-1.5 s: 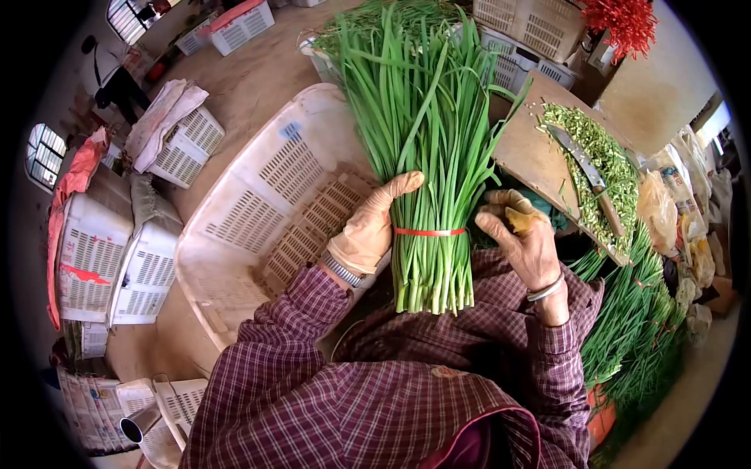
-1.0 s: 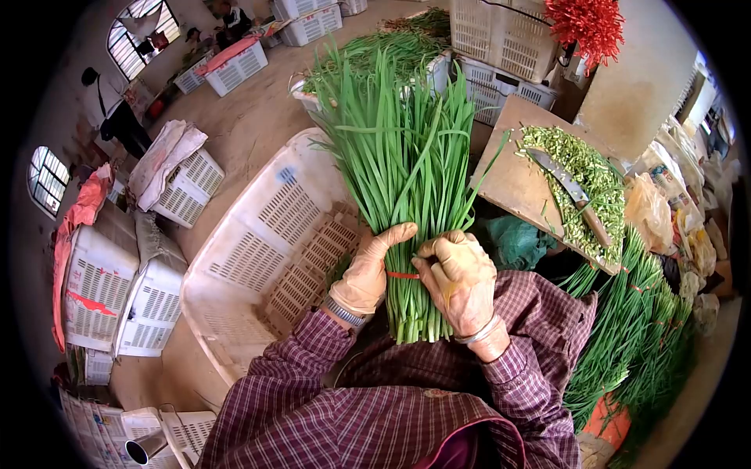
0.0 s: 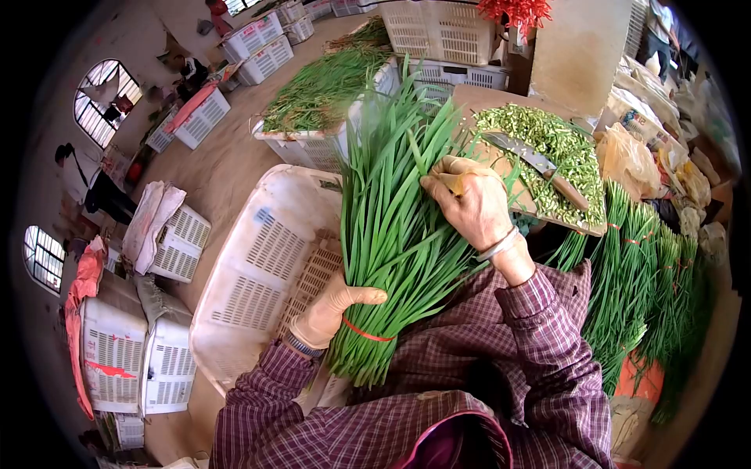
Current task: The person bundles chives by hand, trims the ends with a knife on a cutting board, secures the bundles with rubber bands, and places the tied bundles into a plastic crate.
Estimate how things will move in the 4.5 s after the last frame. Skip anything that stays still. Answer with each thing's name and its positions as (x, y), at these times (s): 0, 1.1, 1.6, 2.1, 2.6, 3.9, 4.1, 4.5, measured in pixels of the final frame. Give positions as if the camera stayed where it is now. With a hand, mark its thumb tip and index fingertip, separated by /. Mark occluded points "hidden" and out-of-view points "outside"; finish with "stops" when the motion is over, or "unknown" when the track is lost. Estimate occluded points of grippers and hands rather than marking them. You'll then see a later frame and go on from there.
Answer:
chive bundle with red tie: (390, 240) (430, 244) (441, 241) (444, 244) (484, 257) (249, 232) (255, 262) (282, 300)
left hand: (383, 298)/(390, 257) (374, 296)/(379, 261) (382, 302)/(383, 262) (378, 316)/(382, 264) (395, 328)/(395, 275) (260, 249)/(256, 228) (271, 287)/(261, 268) (295, 339)/(280, 323)
right hand: (425, 184)/(436, 180) (544, 167)/(535, 172) (479, 235)/(483, 228) (552, 151)/(545, 154) (481, 104)/(484, 117) (551, 171)/(549, 153) (545, 187)/(547, 174) (551, 188)/(551, 177)

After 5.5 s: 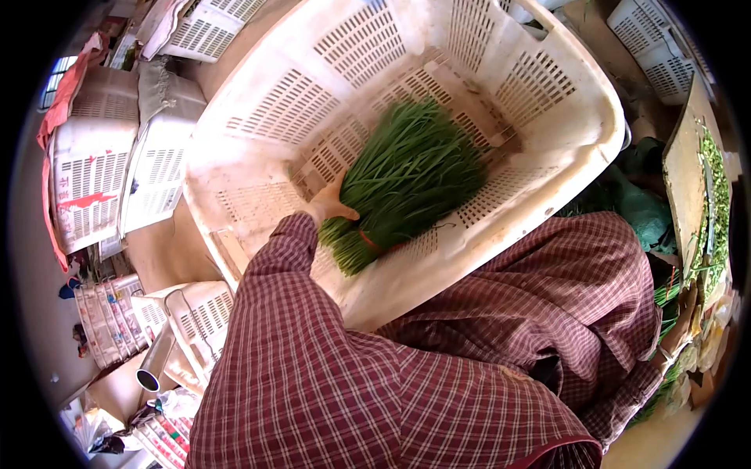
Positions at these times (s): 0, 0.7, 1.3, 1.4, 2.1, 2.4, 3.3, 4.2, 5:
chive bundle with red tie: (393, 170) (425, 183) (446, 177) stops
chive bundle with long-tailed red tie: hidden hidden hidden hidden (659, 340) (660, 318) hidden (704, 156) (669, 132)
knife with wooden handle: (708, 217) (708, 217) (708, 217) (708, 217) (708, 217) (708, 217) hidden (705, 229) (719, 277)
left hand: (355, 217)/(343, 166) (361, 207)/(351, 171) (422, 194)/(416, 167) (427, 190)/(422, 165) (476, 140)/(478, 146) (582, 164)/(569, 123) unknown
right hand: (696, 296)/(698, 282) (681, 343)/(682, 335) (652, 362)/(652, 354) (643, 375)/(643, 368) (634, 373)/(639, 373) (660, 307)/(671, 324) unknown

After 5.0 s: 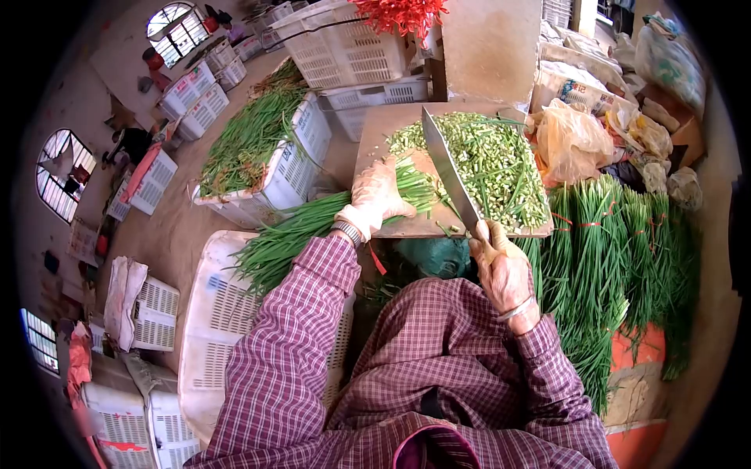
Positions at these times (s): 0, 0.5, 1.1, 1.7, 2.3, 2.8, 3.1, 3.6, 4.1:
chive bundle with long-tailed red tie: (329, 220) (328, 220) (329, 220) (332, 221) (338, 218) (338, 227) (332, 233) (299, 256) (199, 302)
knife with wooden handle: (460, 193) (447, 208) (447, 209) (434, 178) (437, 182) (446, 181) stops
left hand: (409, 215)/(388, 156) (412, 213)/(389, 166) (412, 216)/(396, 162) (411, 216)/(399, 164) (414, 215)/(397, 156) (411, 223)/(382, 158) (385, 284)/(378, 262) (282, 264)/(310, 232) (200, 333)/(200, 280)
right hand: (477, 236)/(480, 226) (460, 253)/(468, 240) (462, 239)/(472, 238) (430, 203)/(435, 210) (436, 210)/(446, 212) (455, 171)/(468, 150) (382, 231)/(350, 191) (329, 271)/(311, 229) (338, 300)/(342, 288)

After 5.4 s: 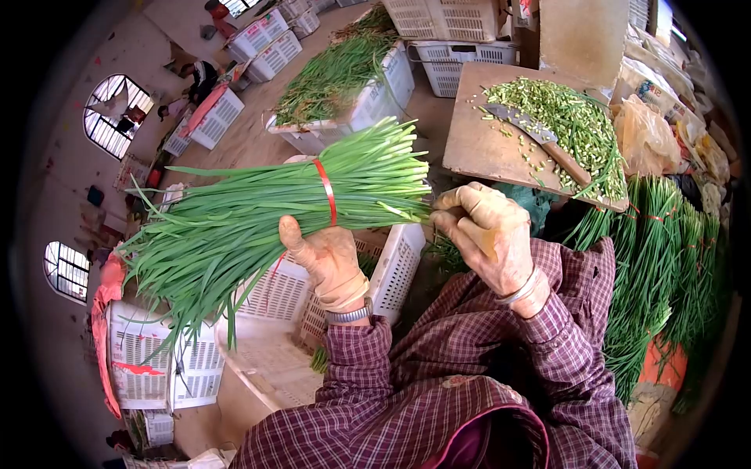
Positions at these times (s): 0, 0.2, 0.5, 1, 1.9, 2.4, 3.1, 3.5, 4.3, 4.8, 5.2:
chive bundle with long-tailed red tie: (276, 209) (280, 210) (294, 208) (297, 209) (301, 210) (325, 207) (324, 210) (317, 219) (325, 226) (340, 223) (333, 176)
left hand: (283, 223)/(284, 183) (287, 223)/(292, 185) (277, 220)/(294, 186) (275, 222)/(292, 189) (282, 214)/(302, 182) (294, 212)/(320, 187) (281, 223)/(319, 177) (288, 233)/(291, 202) (289, 232)/(297, 195) (291, 224)/(321, 186) (354, 215)/(371, 189)
right hand: (440, 221)/(450, 210) (420, 225)/(432, 217) (471, 227)/(477, 221) (424, 223)/(438, 217) (412, 233)/(425, 220) (414, 249)/(425, 242) (460, 216)/(465, 212) (552, 206)/(551, 197) (498, 221)/(499, 212) (457, 208)/(463, 209) (396, 221)/(425, 144)

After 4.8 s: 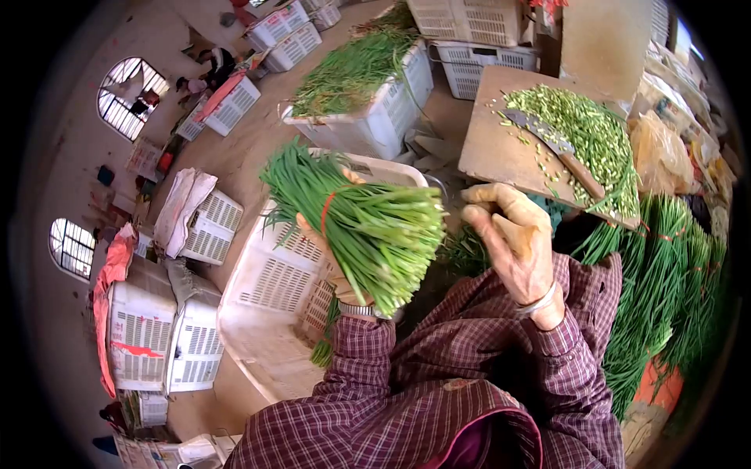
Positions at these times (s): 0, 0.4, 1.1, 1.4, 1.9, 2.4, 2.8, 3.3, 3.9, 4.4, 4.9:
chive bundle with long-tailed red tie: (352, 220) (348, 172) (373, 162) (412, 160) (404, 193) (412, 187) (403, 180) (413, 188) (430, 199) (428, 208) (424, 212)
left hand: (303, 219)/(335, 181) (367, 214)/(386, 188) (389, 206)/(383, 185) (421, 226)/(393, 182) (392, 214)/(414, 202) (398, 221)/(400, 199) (391, 209)/(392, 187) (414, 226)/(405, 198) (425, 233)/(426, 212) (408, 224)/(416, 212) (405, 224)/(412, 214)
right hand: (473, 215)/(479, 216) (410, 223)/(443, 147) (415, 205)/(447, 170) (427, 227)/(438, 208) (422, 250)/(427, 229) (431, 201)/(439, 179) (505, 171)/(505, 177) (457, 181)/(469, 179) (480, 154)/(483, 149) (450, 209)/(442, 193) (438, 182)/(449, 175)

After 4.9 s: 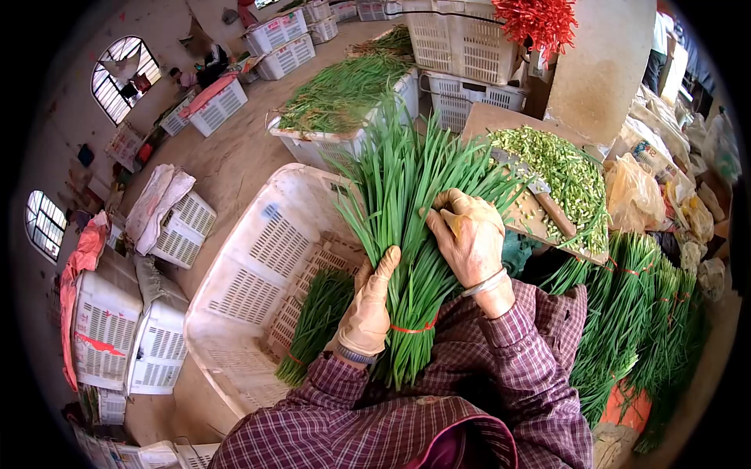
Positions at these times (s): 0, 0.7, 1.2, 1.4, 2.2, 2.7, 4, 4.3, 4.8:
chive bundle with long-tailed red tie: (411, 240) (408, 239) (413, 237) (412, 237) (401, 238) (399, 238) (408, 238) (408, 236) (429, 228)
left hand: (393, 250)/(397, 241) (390, 252)/(393, 241) (427, 284)/(410, 231) (431, 276)/(408, 232) (384, 261)/(384, 248) (377, 263)/(375, 251) (389, 273)/(392, 254) (388, 271)/(390, 253) (397, 277)/(401, 253)
right hand: (427, 214)/(438, 208) (422, 215)/(433, 212) (417, 213)/(418, 201) (428, 184)/(431, 178) (423, 234)/(423, 227) (450, 232)/(461, 217) (445, 162)/(446, 161) (441, 158)/(447, 156) (516, 92)/(513, 102)

